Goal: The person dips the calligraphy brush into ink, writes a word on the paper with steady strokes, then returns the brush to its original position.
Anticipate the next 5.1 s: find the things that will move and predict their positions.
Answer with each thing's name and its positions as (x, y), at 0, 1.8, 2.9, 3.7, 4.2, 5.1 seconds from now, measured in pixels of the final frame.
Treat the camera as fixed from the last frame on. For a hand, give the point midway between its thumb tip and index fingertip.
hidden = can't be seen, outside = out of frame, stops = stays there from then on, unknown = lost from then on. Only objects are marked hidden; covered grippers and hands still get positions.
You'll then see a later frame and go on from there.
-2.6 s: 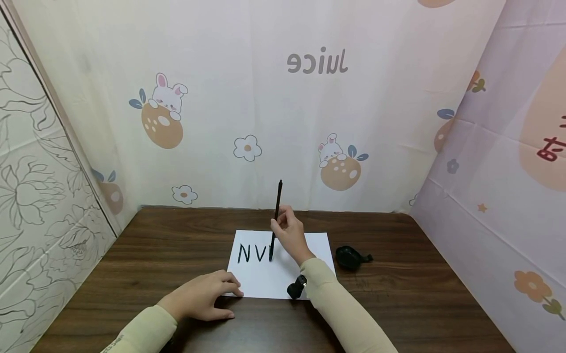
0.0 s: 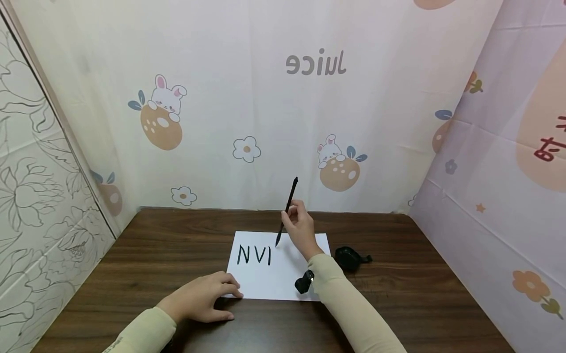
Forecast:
black calligraphy brush: (287, 212) (286, 219) (282, 224) (282, 222) (287, 216) (291, 210)
right hand: (293, 210) (292, 217) (288, 223) (288, 220) (294, 212) (298, 209)

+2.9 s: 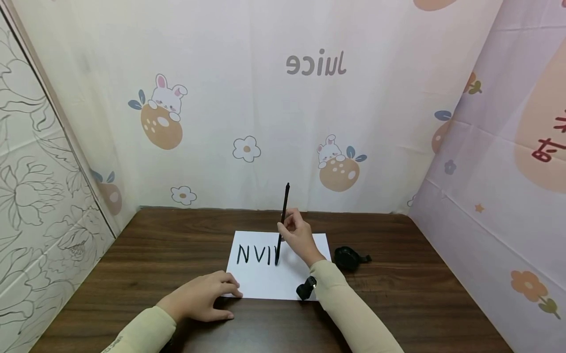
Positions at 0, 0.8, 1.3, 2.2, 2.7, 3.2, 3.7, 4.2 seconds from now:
black calligraphy brush: (282, 224) (282, 222) (287, 216) (291, 210) stops
right hand: (288, 222) (288, 220) (294, 212) (298, 209) stops

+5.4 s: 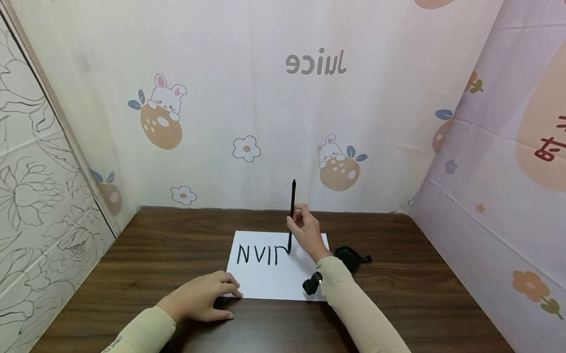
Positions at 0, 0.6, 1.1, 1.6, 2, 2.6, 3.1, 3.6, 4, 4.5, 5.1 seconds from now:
black calligraphy brush: (292, 217) (288, 219) (287, 221) (288, 222) (286, 223) (285, 223) (285, 222) (286, 219) (289, 217) (301, 212) (307, 211)
right hand: (298, 215) (295, 217) (294, 219) (293, 220) (292, 220) (290, 220) (290, 219) (291, 217) (295, 214) (308, 211) (314, 210)

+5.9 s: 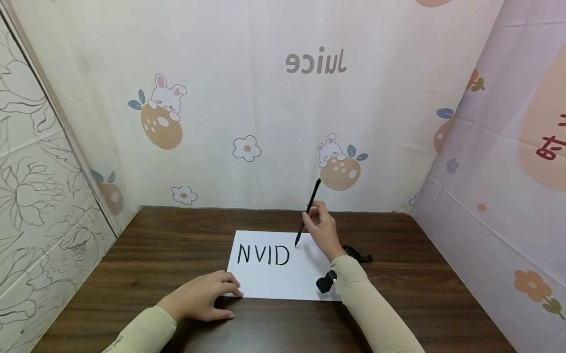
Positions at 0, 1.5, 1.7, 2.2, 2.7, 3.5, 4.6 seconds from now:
black calligraphy brush: (307, 213) (306, 218) stops
right hand: (314, 212) (313, 217) (312, 217) (312, 220) (312, 222) (309, 224) (310, 219)

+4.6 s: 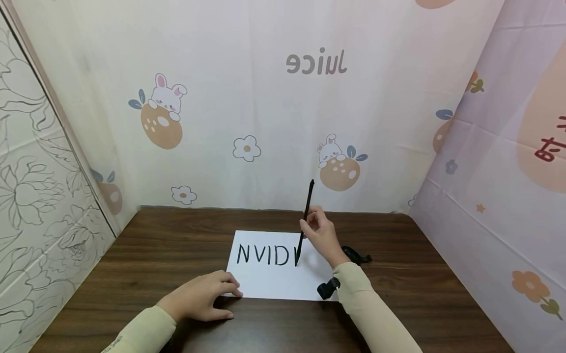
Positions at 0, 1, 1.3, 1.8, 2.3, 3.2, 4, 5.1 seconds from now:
black calligraphy brush: (304, 222) (315, 212) (317, 211) (317, 211) (316, 213) (314, 218) (311, 222) (309, 227)
right hand: (310, 219) (322, 211) (324, 210) (323, 210) (322, 212) (321, 217) (318, 221) (314, 225)

